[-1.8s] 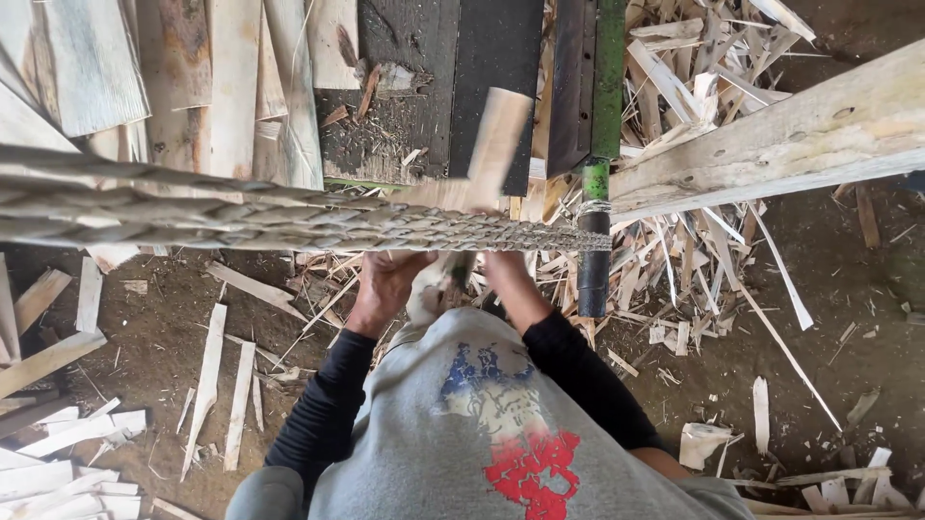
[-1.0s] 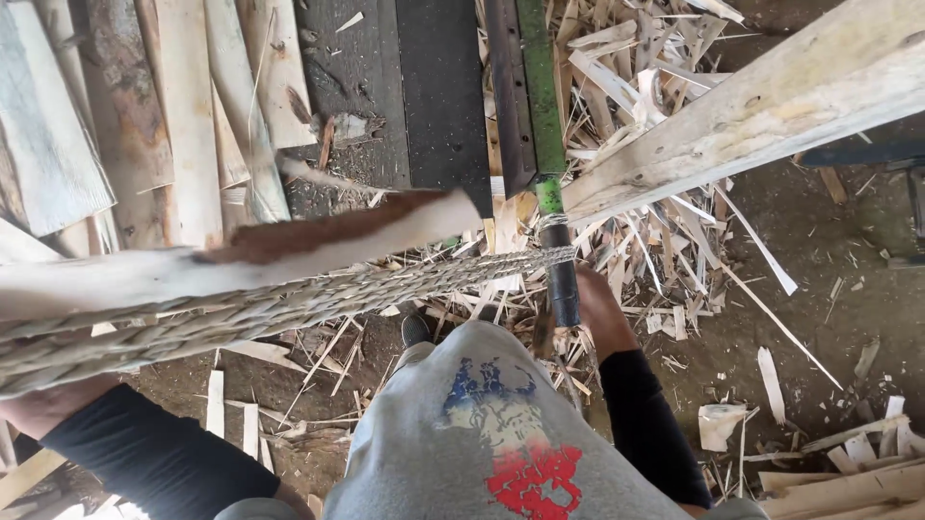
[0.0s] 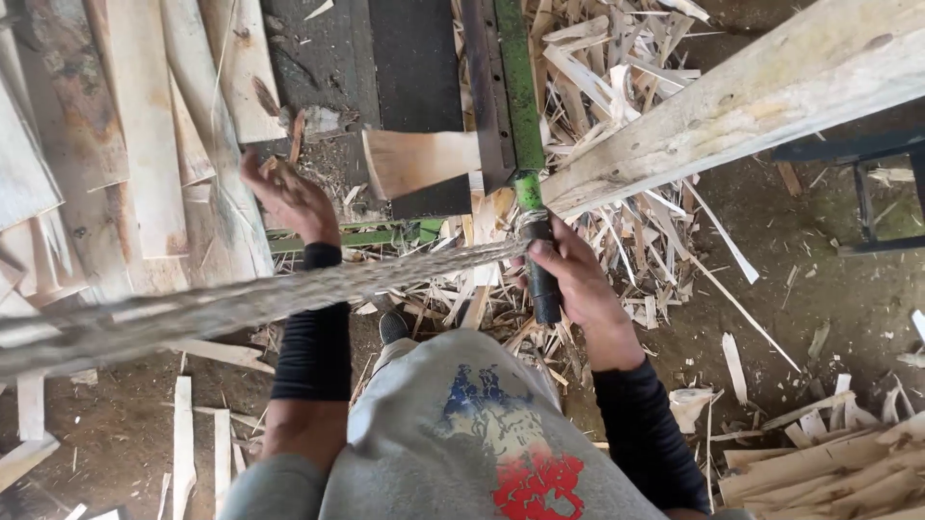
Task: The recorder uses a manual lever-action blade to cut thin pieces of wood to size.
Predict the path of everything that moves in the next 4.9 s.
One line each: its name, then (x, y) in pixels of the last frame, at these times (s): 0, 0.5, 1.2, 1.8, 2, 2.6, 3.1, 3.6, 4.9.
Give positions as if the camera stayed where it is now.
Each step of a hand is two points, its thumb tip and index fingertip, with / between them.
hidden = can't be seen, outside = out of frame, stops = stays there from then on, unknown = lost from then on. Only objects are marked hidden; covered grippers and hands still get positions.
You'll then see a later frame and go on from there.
green lever blade with black handle: (509, 123) (504, 131) (521, 96) (493, 92) (492, 89) (503, 84) (487, 103) (483, 113) (480, 108)
wood slat with a brown-stained end: (422, 159) (411, 174) (379, 126) (364, 128) (364, 135) (432, 112) (438, 111) (438, 110) (354, 103)
left hand: (285, 161)/(273, 152) (377, 197)/(367, 185) (295, 134)/(303, 136) (307, 156)/(273, 131) (334, 169)/(335, 128) (419, 144)/(414, 135) (432, 146)/(413, 113) (434, 142)/(412, 105) (388, 148)/(369, 133)
right hand: (542, 253)/(531, 211) (516, 281)/(520, 246) (540, 273)/(546, 240) (510, 283)/(516, 255) (514, 287)/(521, 253) (517, 284)/(530, 241) (505, 279)/(529, 227) (500, 282)/(520, 230) (492, 287)/(520, 237)

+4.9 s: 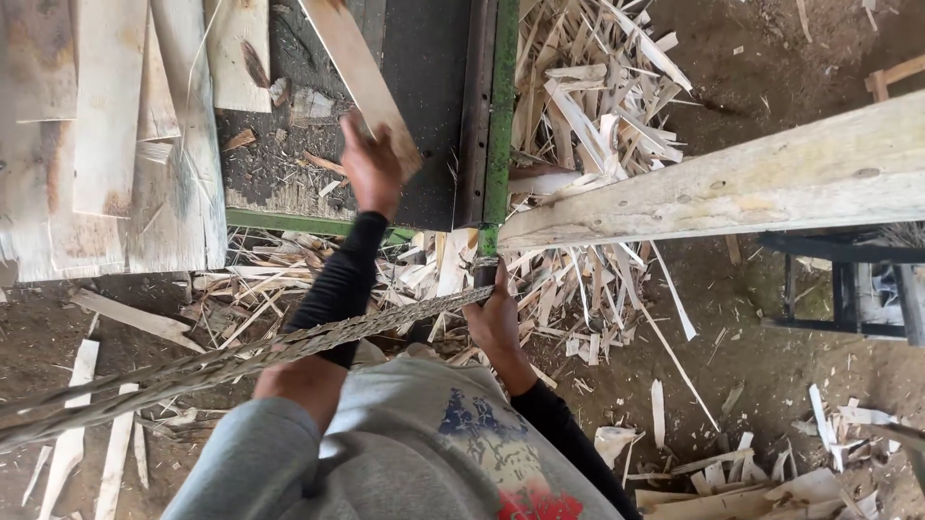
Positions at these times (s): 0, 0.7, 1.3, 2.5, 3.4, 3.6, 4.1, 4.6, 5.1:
green lever blade with black handle: (488, 116) (501, 97) (484, 104) outside stops
wood slat with a brown-stained end: (361, 79) (404, 112) (402, 116) (347, 317) outside outside outside outside outside
left hand: (386, 134)/(369, 114) (373, 88)/(394, 88) (381, 97)/(371, 86) (338, 362)/(334, 332) outside outside outside outside outside
right hand: (466, 299)/(503, 255) (496, 295)/(526, 240) (474, 275)/(496, 255) (384, 363)/(380, 345) (139, 293)/(160, 288) (89, 242)/(92, 221) outside outside outside

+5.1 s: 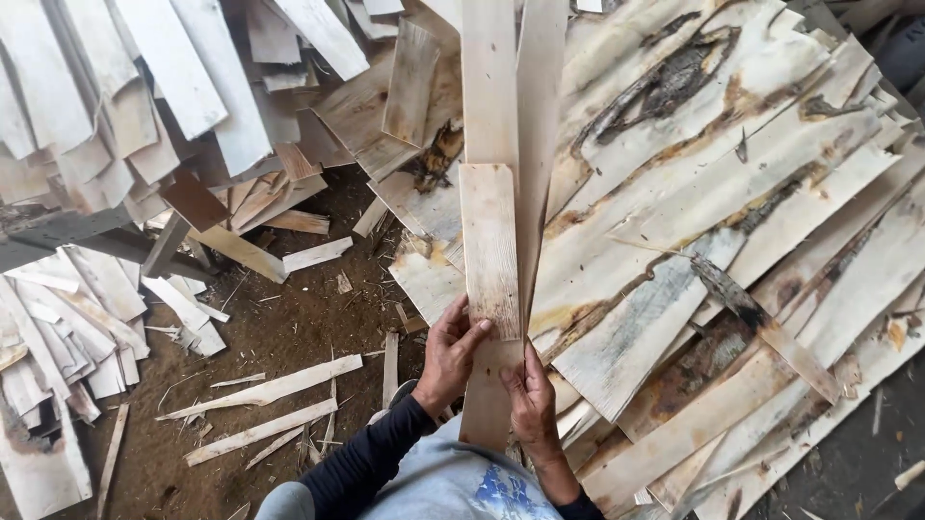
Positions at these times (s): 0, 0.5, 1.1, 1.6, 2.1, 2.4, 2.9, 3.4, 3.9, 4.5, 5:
straight tan wood strip: (694, 422) (694, 422) (694, 422) (739, 423) (736, 430) (709, 410) (632, 357) (540, 245) hidden hidden hidden
left hand: (487, 324)/(479, 287) (234, 58)/(240, 49) (552, 394)/(564, 373) (570, 424)/(581, 408) (656, 419)/(655, 418) (616, 409)/(624, 397) (544, 381)/(549, 367) (526, 355)/(522, 336) (495, 328)/(493, 300) (562, 403)/(565, 387) (592, 436)/(597, 417)
right hand: (504, 367)/(517, 334) (493, 354)/(491, 318) (620, 437)/(658, 432) (632, 447)/(700, 464) (633, 467)/(640, 434) (593, 447)/(603, 415) (534, 424)/(534, 408) (533, 410)/(526, 398) (524, 175)/(549, 102) (592, 408)/(601, 391) (728, 483)/(767, 483)

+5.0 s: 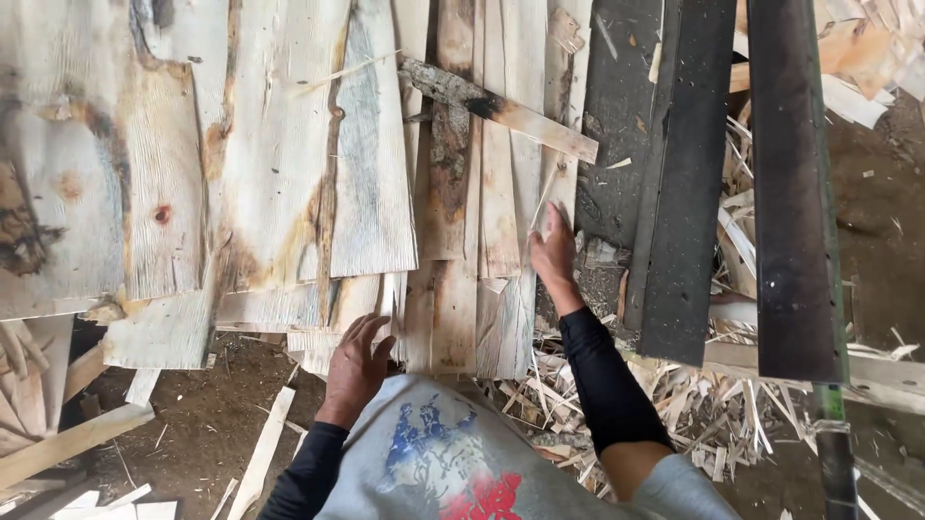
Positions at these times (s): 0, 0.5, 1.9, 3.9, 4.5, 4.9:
narrow strip with a dark bark end: (499, 110) (489, 99) (667, 312) (346, 408) hidden hidden
left hand: (392, 338)/(385, 318) (391, 350)/(385, 336) (559, 281)/(559, 285) (340, 393)/(341, 373) (188, 277)/(112, 266) (192, 295)/(121, 288)
right hand: (532, 231)/(552, 202) (532, 141)/(542, 102) (752, 436)/(726, 420) unknown

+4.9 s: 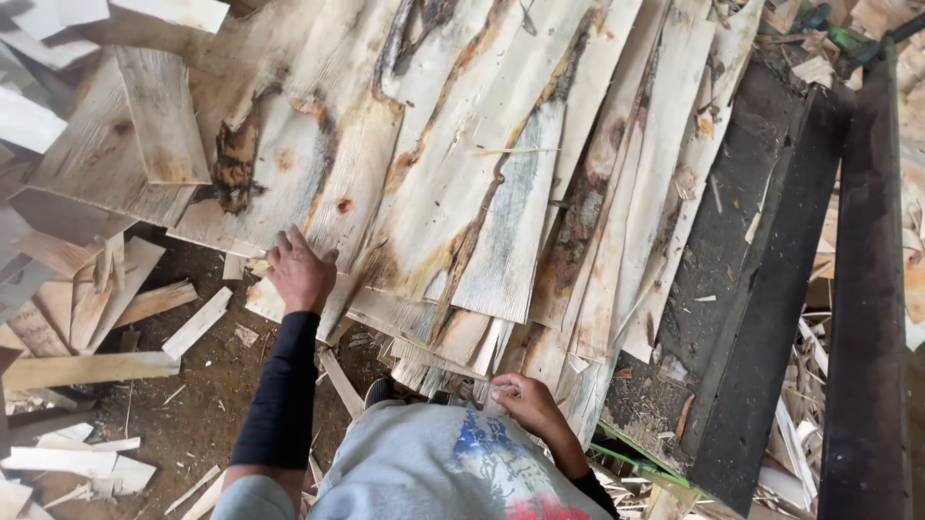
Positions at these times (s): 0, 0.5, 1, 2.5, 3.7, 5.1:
long wood strip with bark patch: (600, 173) (600, 173) (600, 173) (600, 173) (624, 168) (709, 334)
wide blue-grey stained wood sheet: (517, 202) (517, 202) (517, 202) (516, 197) (524, 204) (465, 159)
left hand: (339, 255)/(292, 227) (446, 346)/(435, 293) (428, 318)/(425, 298) (484, 308)/(482, 265) (476, 315)/(480, 285) (680, 403)/(692, 386)

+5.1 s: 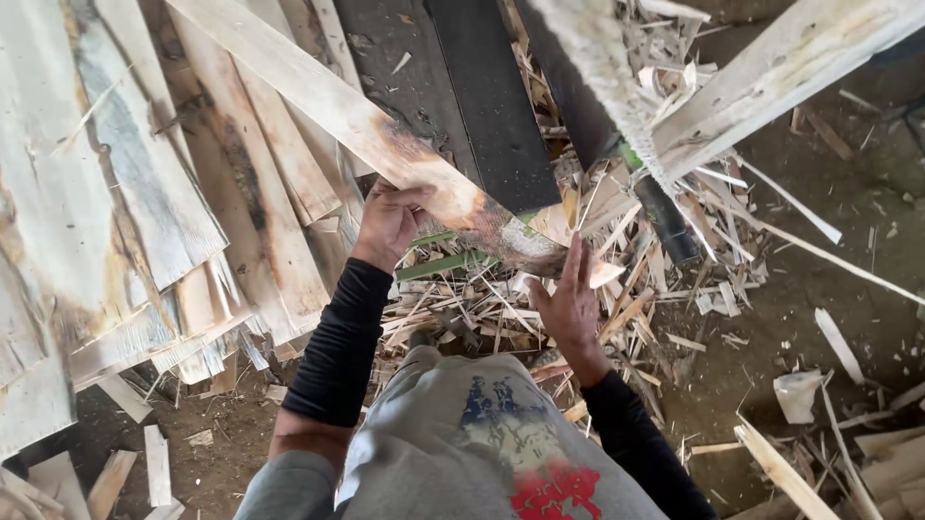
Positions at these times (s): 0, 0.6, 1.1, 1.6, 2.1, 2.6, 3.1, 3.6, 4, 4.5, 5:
green lever blade with black handle: (585, 94) (585, 94) (585, 94) (598, 104) (638, 89) (593, 125) (599, 82) (603, 81) (594, 81) (600, 92) (607, 105)
long wood strip with bark patch: (354, 123) (336, 111) (411, 197) (403, 173) (418, 170) (420, 170) (506, 135) (504, 134) (490, 123) (442, 206) (447, 178)
left hand: (427, 187)/(425, 165) (344, 127)/(354, 113) (435, 194)/(432, 183) (477, 157)/(473, 154) (479, 159)/(475, 155) (481, 167)/(478, 162) (517, 238)/(513, 234) (516, 231)/(511, 231) (433, 243)/(433, 237) (449, 207)/(458, 213) (445, 189)/(443, 185)
right hand: (526, 279)/(582, 233) (551, 246)/(582, 211) (734, 214)/(688, 204) (677, 237)/(681, 207) (721, 213)/(717, 180) (665, 250)/(671, 226) (680, 236)/(684, 219) (682, 237)/(684, 214) (675, 248)/(677, 217) (692, 248)/(686, 215) (699, 249)/(690, 212)

